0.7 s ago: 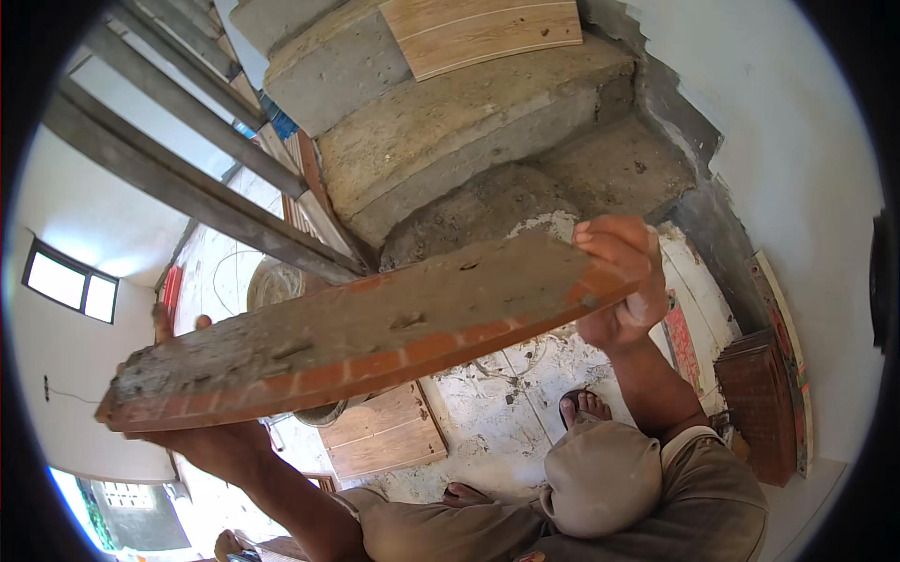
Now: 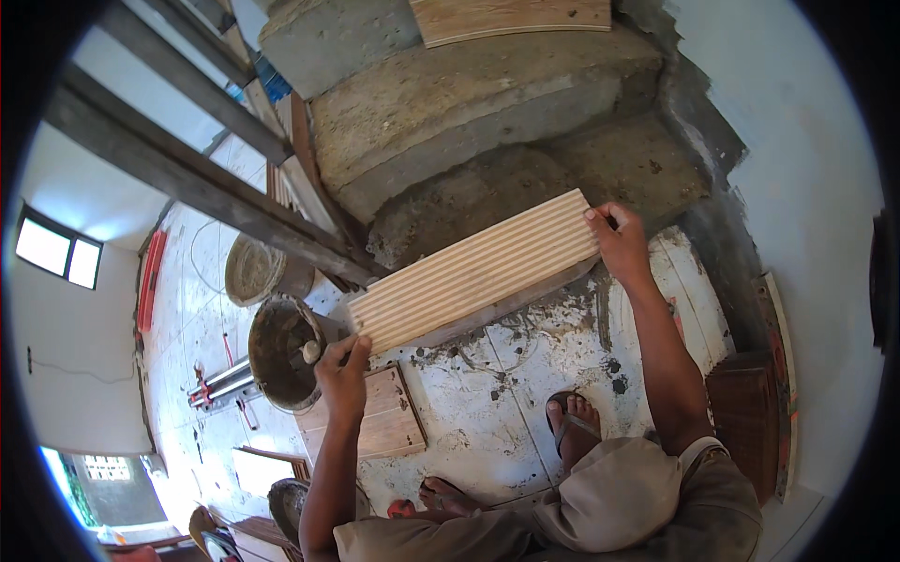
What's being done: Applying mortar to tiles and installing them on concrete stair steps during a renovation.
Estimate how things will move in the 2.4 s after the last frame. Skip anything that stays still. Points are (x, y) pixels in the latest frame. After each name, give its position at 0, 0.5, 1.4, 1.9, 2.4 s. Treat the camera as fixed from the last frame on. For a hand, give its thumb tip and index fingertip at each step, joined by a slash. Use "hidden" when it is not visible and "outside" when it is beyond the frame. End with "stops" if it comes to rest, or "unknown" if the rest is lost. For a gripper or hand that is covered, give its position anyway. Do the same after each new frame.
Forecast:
long ribbed beige stair tile: (475, 273) (485, 277) (490, 276) stops
left hand: (364, 340)/(362, 337) (391, 334)/(391, 333) (394, 330)/(394, 330) (391, 331)/(386, 329) (396, 346)/(383, 330)
right hand: (590, 212)/(593, 222) (592, 214)/(596, 225) (599, 212)/(601, 220) (591, 214)/(598, 223) (611, 224)/(613, 222)

